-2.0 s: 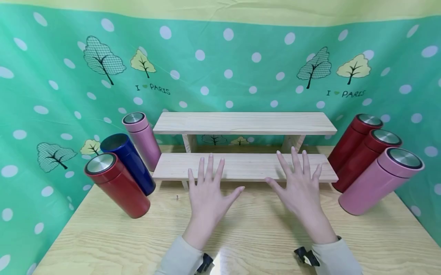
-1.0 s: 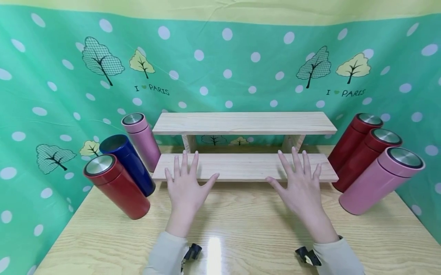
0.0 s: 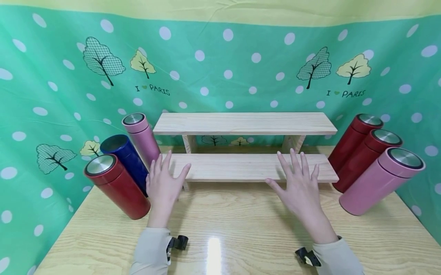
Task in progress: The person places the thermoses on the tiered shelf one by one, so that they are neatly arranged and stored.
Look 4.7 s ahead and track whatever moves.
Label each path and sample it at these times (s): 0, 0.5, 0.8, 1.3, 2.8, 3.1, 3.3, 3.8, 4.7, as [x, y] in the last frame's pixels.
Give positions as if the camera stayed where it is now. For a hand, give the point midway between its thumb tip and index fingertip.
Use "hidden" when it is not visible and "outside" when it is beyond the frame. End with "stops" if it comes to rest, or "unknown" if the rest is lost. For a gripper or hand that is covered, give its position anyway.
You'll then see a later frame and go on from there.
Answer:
left hand: [176, 158] [169, 159] [168, 161] [168, 165] [164, 167] stops

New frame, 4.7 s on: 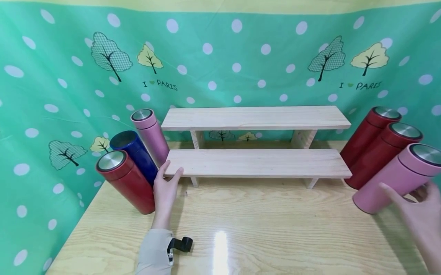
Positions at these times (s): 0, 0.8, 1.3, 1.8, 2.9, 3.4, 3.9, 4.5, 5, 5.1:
pink thermos: [398, 179] [403, 170] [397, 150] [382, 137] [345, 120] [338, 102] [330, 90] [320, 80] [314, 77] [313, 77]
right hand: [399, 182] [410, 170] [396, 149] [379, 137] [344, 117] [337, 98] [330, 84] [320, 73] [312, 69] [311, 69]

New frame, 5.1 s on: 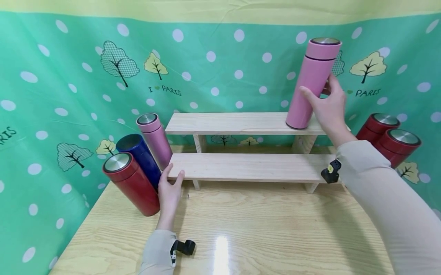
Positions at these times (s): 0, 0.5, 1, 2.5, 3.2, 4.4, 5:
right hand: [310, 76] [309, 75] [310, 76] [340, 130] [363, 162] [394, 175] [389, 167]

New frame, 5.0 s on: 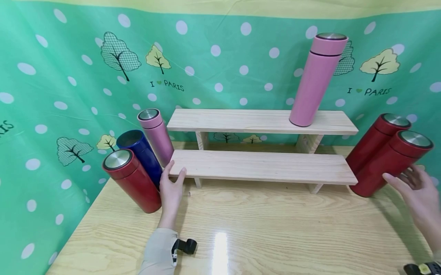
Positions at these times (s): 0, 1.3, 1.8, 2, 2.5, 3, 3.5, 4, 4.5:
red thermos: [389, 163] [389, 164] [391, 165] [391, 167] [401, 166] [411, 165] [416, 162] [407, 157] [389, 153]
right hand: [398, 169] [386, 165] [386, 164] [387, 165] [395, 165] [405, 165] [414, 161] [402, 155] [379, 151]

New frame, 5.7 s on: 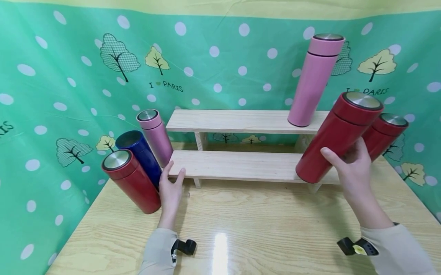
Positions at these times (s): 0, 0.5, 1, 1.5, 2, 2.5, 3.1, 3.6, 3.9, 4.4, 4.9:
red thermos: [338, 137] [322, 128] [303, 121] [290, 112] [277, 105] [271, 98] [266, 88] [263, 80] stops
right hand: [333, 138] [316, 128] [297, 121] [284, 112] [271, 104] [265, 95] [262, 84] [259, 76] stops

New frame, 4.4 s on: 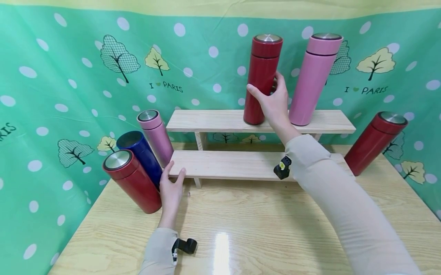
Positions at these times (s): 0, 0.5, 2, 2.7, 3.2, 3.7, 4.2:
right hand: [258, 75] [256, 76] [277, 95] [317, 124] [340, 143] [362, 157] [378, 160]

